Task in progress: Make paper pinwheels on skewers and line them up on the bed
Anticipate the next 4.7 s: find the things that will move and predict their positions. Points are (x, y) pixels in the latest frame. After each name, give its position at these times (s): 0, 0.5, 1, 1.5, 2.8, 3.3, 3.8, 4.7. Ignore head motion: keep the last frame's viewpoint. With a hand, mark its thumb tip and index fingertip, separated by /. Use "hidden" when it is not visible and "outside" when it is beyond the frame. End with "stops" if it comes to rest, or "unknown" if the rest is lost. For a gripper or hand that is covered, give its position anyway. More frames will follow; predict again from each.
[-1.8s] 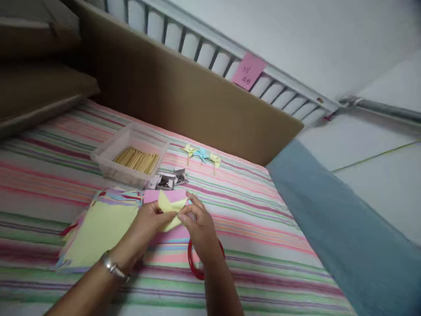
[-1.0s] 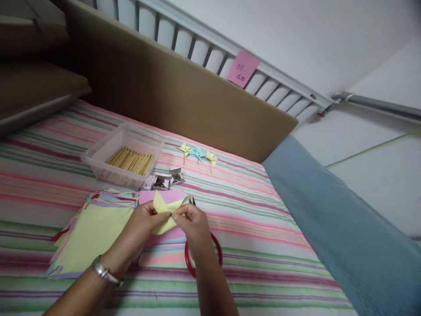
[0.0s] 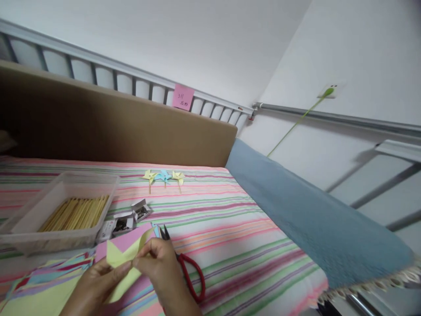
yellow paper pinwheel: (126, 262) (125, 262) (123, 263) (114, 260) outside outside outside outside
left hand: (135, 257)/(138, 253) (135, 256)/(139, 247) (130, 259)/(137, 247) (123, 252)/(126, 247) outside outside outside outside
right hand: (136, 260)/(139, 259) (134, 259)/(139, 259) (135, 256)/(140, 258) (132, 253)/(136, 247) (113, 236)/(113, 240) (71, 228)/(76, 222) (77, 223)/(82, 217) (67, 202)/(66, 206)

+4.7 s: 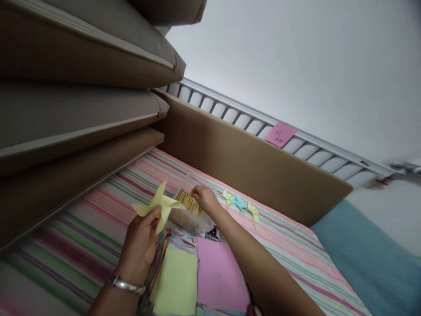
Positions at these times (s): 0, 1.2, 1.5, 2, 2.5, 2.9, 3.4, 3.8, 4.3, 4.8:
yellow paper pinwheel: (159, 206) (258, 302) (262, 300) (255, 290) (253, 288) (254, 288) (251, 286) stops
wooden skewer: (191, 193) (252, 276) (269, 285) (267, 288) (263, 284) (264, 284) (261, 283) (257, 281) stops
left hand: (162, 210)/(159, 204) (256, 295)/(255, 300) (260, 289)/(263, 294) (249, 280)/(254, 284) (247, 277)/(253, 281) stops
right hand: (193, 194)/(190, 195) (251, 274)/(246, 274) (263, 280)/(261, 280) (261, 280)/(260, 284) (258, 279)/(256, 279) (259, 279)/(258, 279) (258, 280)/(256, 278) (255, 279)/(254, 279) (257, 284)/(253, 278) (257, 291)/(251, 276)

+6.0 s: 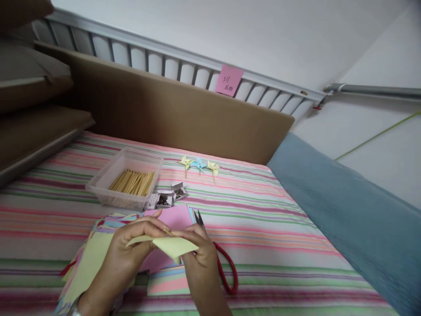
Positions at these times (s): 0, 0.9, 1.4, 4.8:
yellow paper pinwheel: (167, 244) (169, 246) (167, 246) (137, 214)
wooden skewer: (176, 234) (177, 235) (175, 236) (171, 227)
right hand: (180, 244)/(170, 233) (179, 245)/(169, 235) (178, 244)/(168, 235) (182, 235)/(179, 234)

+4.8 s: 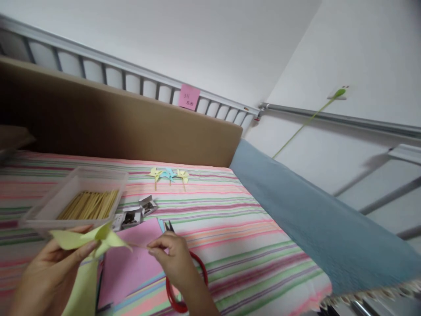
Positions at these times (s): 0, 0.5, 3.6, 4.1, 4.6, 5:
yellow paper pinwheel: (96, 241) (121, 221) (197, 173) stops
wooden skewer: (137, 246) (142, 239) (199, 184) stops
right hand: (150, 251)/(146, 250) (150, 248)/(150, 255) (196, 180)/(199, 178) (196, 181)/(198, 179) unknown

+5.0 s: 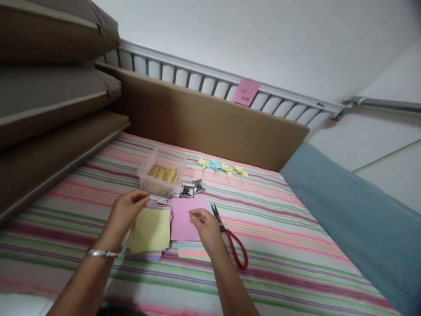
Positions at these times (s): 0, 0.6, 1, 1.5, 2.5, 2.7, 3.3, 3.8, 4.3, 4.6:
yellow paper square: (151, 230) (153, 231) (185, 211) (187, 206) (159, 223) (135, 252) outside outside outside outside
red-handled scissors: (226, 232) (226, 232) (226, 232) (226, 232) (223, 234) (225, 234) outside hidden hidden hidden
left hand: (152, 196)/(151, 194) (146, 227)/(152, 201) (154, 196)/(151, 188) (189, 205)/(192, 204) (161, 230)/(160, 221) (128, 273)/(134, 257) outside unknown
right hand: (192, 216)/(190, 214) (170, 236)/(170, 238) (196, 215)/(200, 216) (204, 213)/(204, 214) (227, 259)/(225, 244) (229, 253)/(228, 236) unknown

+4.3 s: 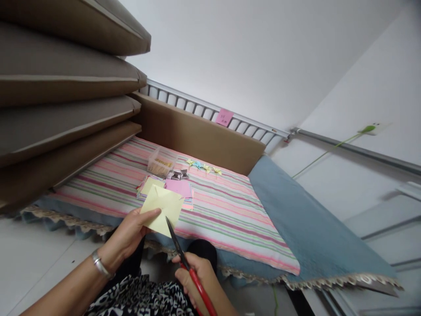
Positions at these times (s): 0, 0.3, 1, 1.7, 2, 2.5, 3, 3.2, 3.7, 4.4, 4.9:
yellow paper square: (162, 210) (163, 209) (166, 208) (186, 229) (180, 222) (165, 216) (167, 218) (169, 219) (170, 219) (181, 245) (183, 228)
red-handled scissors: (187, 264) (187, 263) (189, 267) (215, 233) (208, 231) (195, 274) (196, 275) (197, 276) (197, 276) (206, 231) (210, 228)
left hand: (162, 210)/(166, 206) (165, 210)/(168, 206) (167, 209)/(170, 205) (183, 223)/(187, 221) (184, 223)/(186, 215) (168, 217)/(171, 211) (170, 218)/(173, 213) (172, 220)/(175, 213) (173, 219)/(175, 214) (187, 245)/(191, 242) (183, 223)/(186, 218)
right hand: (172, 268)/(171, 263) (172, 267)/(172, 263) (183, 280)/(178, 270) (201, 233)/(205, 218) (196, 230)/(200, 217) (184, 280)/(181, 271) (184, 282)/(182, 278) (183, 280)/(181, 275) (183, 284)/(181, 277) (197, 238)/(196, 217) (197, 225)/(203, 213)

